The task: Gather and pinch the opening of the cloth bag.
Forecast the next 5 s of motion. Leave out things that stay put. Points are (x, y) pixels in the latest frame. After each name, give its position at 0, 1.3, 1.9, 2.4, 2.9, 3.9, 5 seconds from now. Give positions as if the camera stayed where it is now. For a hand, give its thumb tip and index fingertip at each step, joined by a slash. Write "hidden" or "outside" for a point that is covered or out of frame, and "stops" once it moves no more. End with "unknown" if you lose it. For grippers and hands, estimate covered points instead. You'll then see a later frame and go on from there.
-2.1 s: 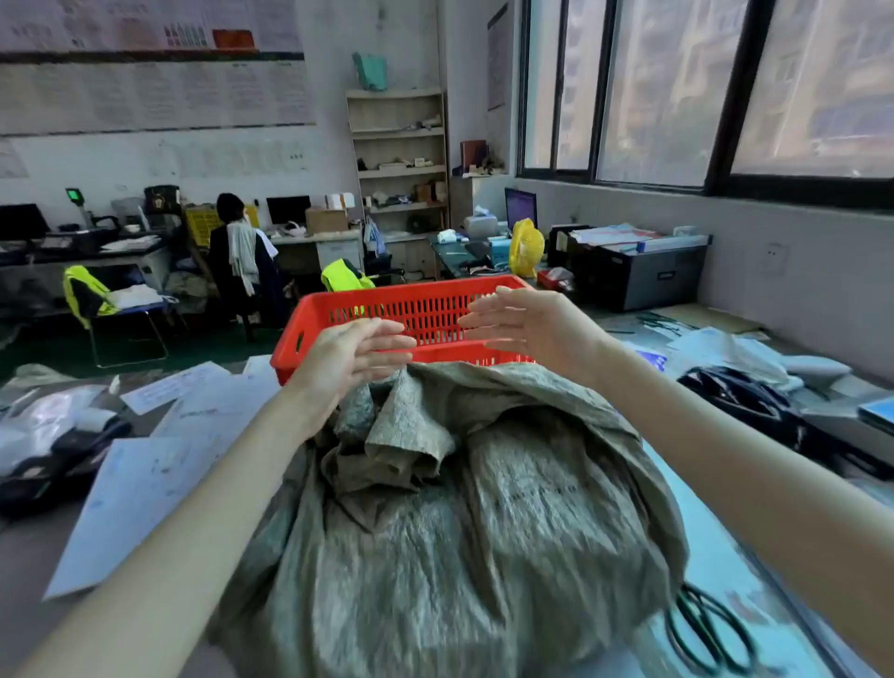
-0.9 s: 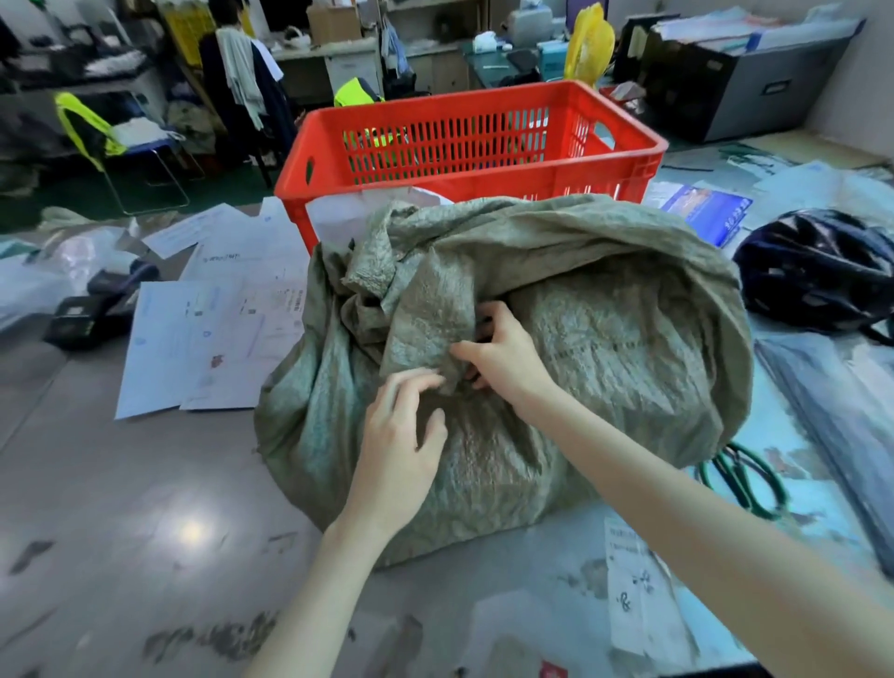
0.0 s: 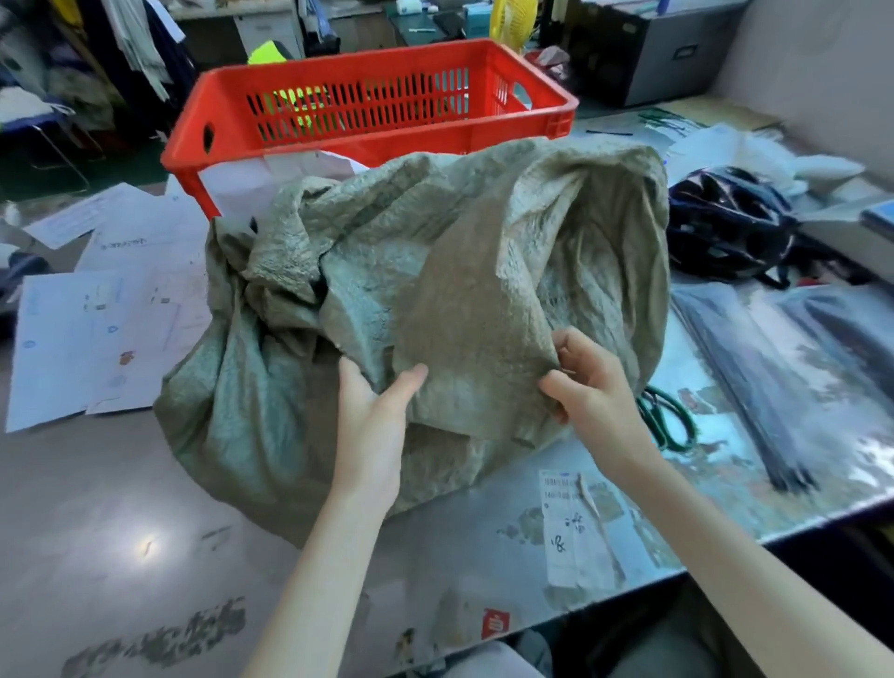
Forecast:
green woven cloth bag: (419, 328) (457, 346) (454, 365) (434, 398) (448, 394) (467, 403) (469, 387)
left hand: (432, 361)/(373, 331) (379, 441)/(376, 417) (470, 466)/(482, 449) (537, 545)/(549, 548) (358, 462)/(362, 430) (431, 450)/(472, 426) unknown
right hand: (544, 386)/(549, 377) (685, 408)/(692, 369) (658, 389)/(713, 319) (469, 420)/(495, 342) (614, 364)/(591, 320) (508, 455)/(505, 416) (515, 399)/(528, 343)

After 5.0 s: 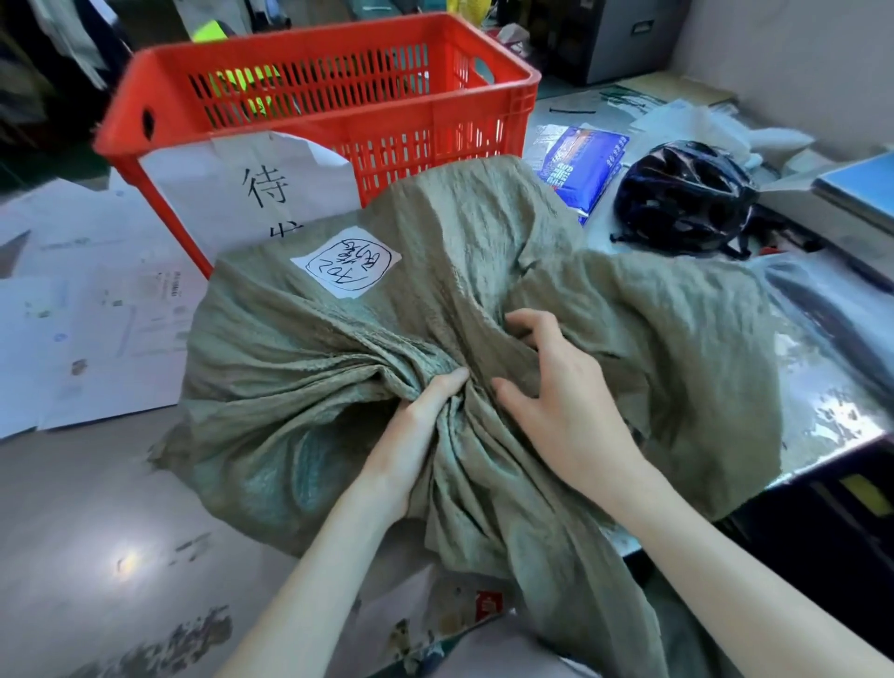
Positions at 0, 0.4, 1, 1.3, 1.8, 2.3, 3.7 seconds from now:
green woven cloth bag: (447, 370) (443, 369) (443, 368) (448, 363) (437, 365) (430, 366) (426, 375)
right hand: (495, 380)/(505, 322) (466, 408)/(453, 384) (514, 384)/(501, 363) (535, 382)/(551, 335) (498, 430)/(482, 405) (467, 450)/(459, 433) (466, 458)/(522, 354)

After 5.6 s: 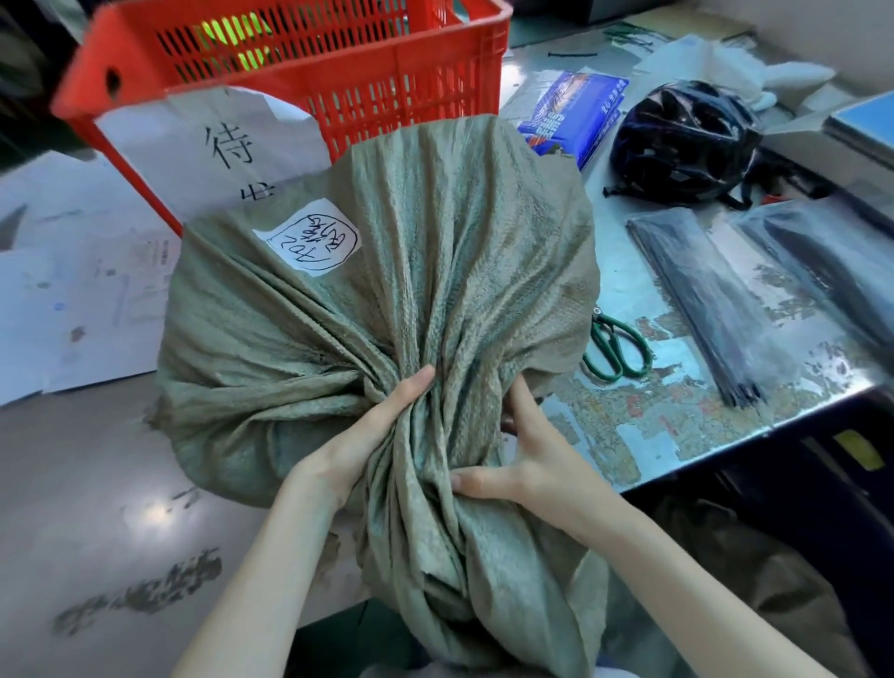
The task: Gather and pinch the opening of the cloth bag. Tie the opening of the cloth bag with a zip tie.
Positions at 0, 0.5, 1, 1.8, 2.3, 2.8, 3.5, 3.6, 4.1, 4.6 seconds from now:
green woven cloth bag: (398, 343) (409, 344) (417, 330) (418, 314) (427, 305) (421, 303) (431, 305) (439, 297) (464, 292) (456, 293)
right hand: (442, 473)/(471, 351) (458, 460)/(460, 359) (457, 443)/(502, 349) (550, 427)/(521, 476) (577, 378)/(558, 366) (448, 413)/(453, 412) (517, 418)/(511, 394) (568, 391)/(552, 388) (771, 408)/(774, 404) (769, 397)/(763, 404)

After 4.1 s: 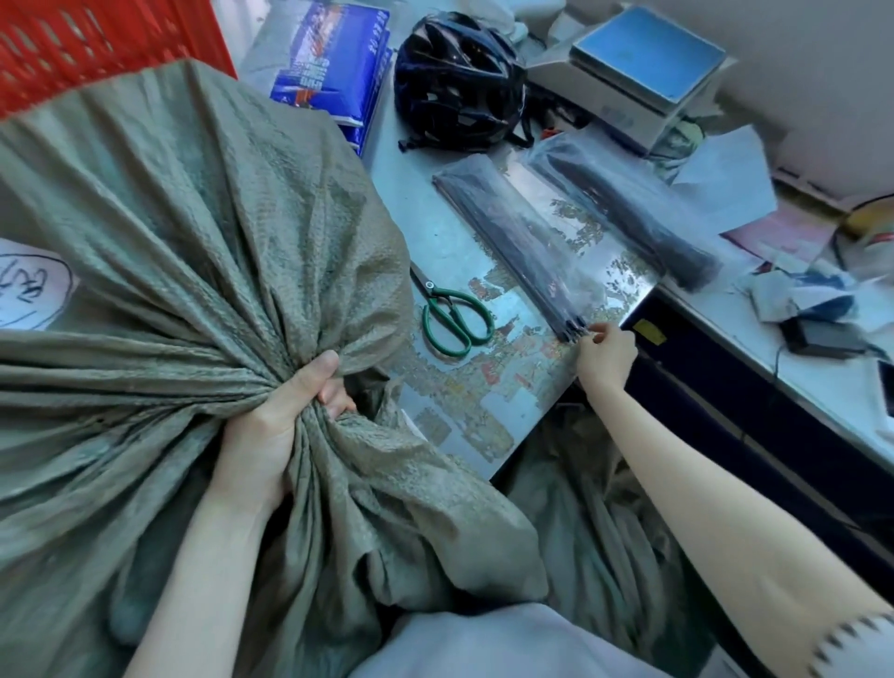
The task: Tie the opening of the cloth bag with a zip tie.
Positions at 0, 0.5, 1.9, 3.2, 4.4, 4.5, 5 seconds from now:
green woven cloth bag: (244, 356) (235, 360) (194, 417) (183, 425) (189, 431) stops
black zip tie: hidden hidden (531, 384) (479, 355) (89, 366) (114, 345) (150, 364)
left hand: (334, 363)/(313, 398) (333, 365)/(316, 398) (227, 456)/(265, 407) (150, 518)/(169, 522) (109, 380)/(129, 365) (122, 367)/(145, 350) (124, 386)/(131, 395)
right hand: (594, 335)/(594, 329) (590, 325)/(587, 332) (396, 386)/(385, 417) (393, 377)/(398, 375) (287, 257)/(296, 268) (240, 240)/(235, 266) (211, 311)/(228, 321)

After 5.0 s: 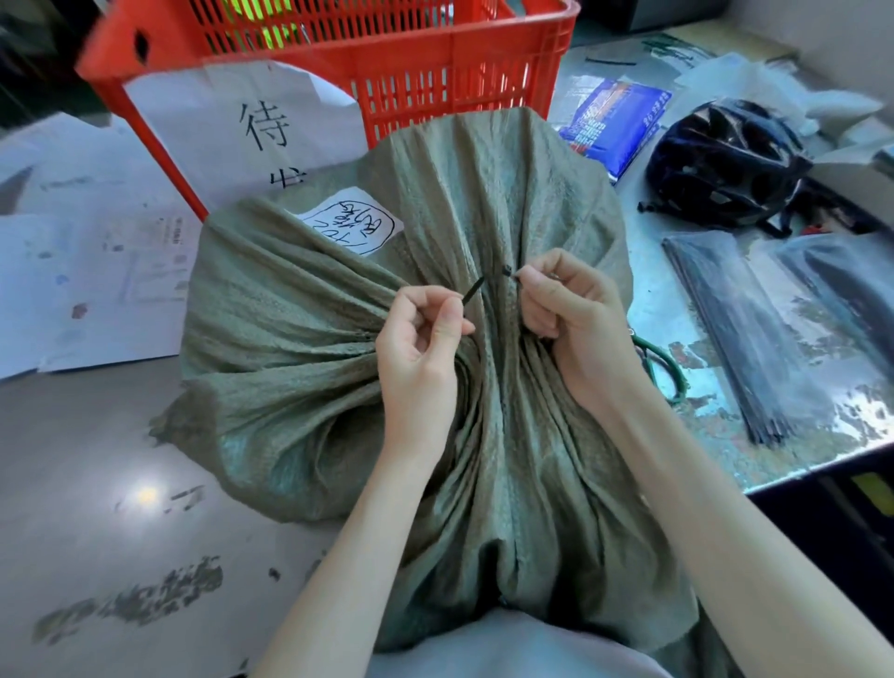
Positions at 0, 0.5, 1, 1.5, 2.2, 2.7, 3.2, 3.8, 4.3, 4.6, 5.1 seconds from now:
black zip tie: (472, 291) (484, 307) (485, 305) (483, 304) (482, 306) (479, 303) (503, 323) (527, 285) (519, 289) (519, 282) (477, 338)
left hand: (453, 298)/(458, 305) (458, 307)/(463, 315) (460, 308)/(464, 313) (462, 306)/(466, 316) (470, 307)/(473, 316) (471, 304)/(474, 299) (492, 311)/(494, 312) (503, 301)/(490, 302) (467, 339)/(458, 335) stops
right hand: (518, 271)/(530, 281) (509, 292)/(519, 302) (502, 296)/(510, 305) (498, 298)/(506, 307) (493, 302)/(502, 310) (481, 310)/(500, 314) (493, 284)/(524, 328) (589, 217)/(607, 262) (688, 136)/(697, 167) (686, 150)/(705, 202) (651, 265)/(658, 294)

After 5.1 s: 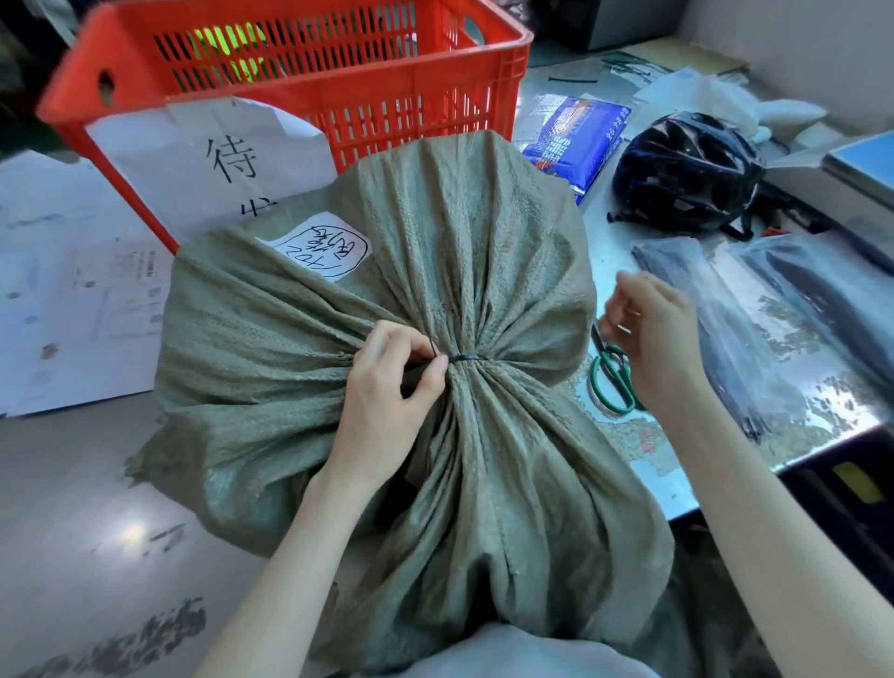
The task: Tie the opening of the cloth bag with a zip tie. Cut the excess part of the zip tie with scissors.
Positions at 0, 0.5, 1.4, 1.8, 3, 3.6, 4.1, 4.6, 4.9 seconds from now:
black zip tie: (450, 358) (390, 308) (378, 310) (393, 344) (342, 350) (332, 353) (317, 342) (330, 337) (329, 336)
green-handled scissors: (609, 369) (610, 367) (621, 354) (628, 327) (454, 467) (478, 438) (498, 415) (639, 287) (630, 333)
left hand: (436, 354)/(426, 361) (429, 351)/(427, 359) (420, 347)/(426, 362) (402, 341)/(409, 343) (335, 346)/(334, 341) (324, 346)/(331, 342) (334, 340)/(327, 333) (345, 326)/(352, 359) (346, 327)/(356, 360)
right hand: (614, 277)/(623, 306) (638, 361)/(634, 366) (633, 392)/(648, 365) (610, 351)/(623, 317) (491, 408)/(402, 460) unknown

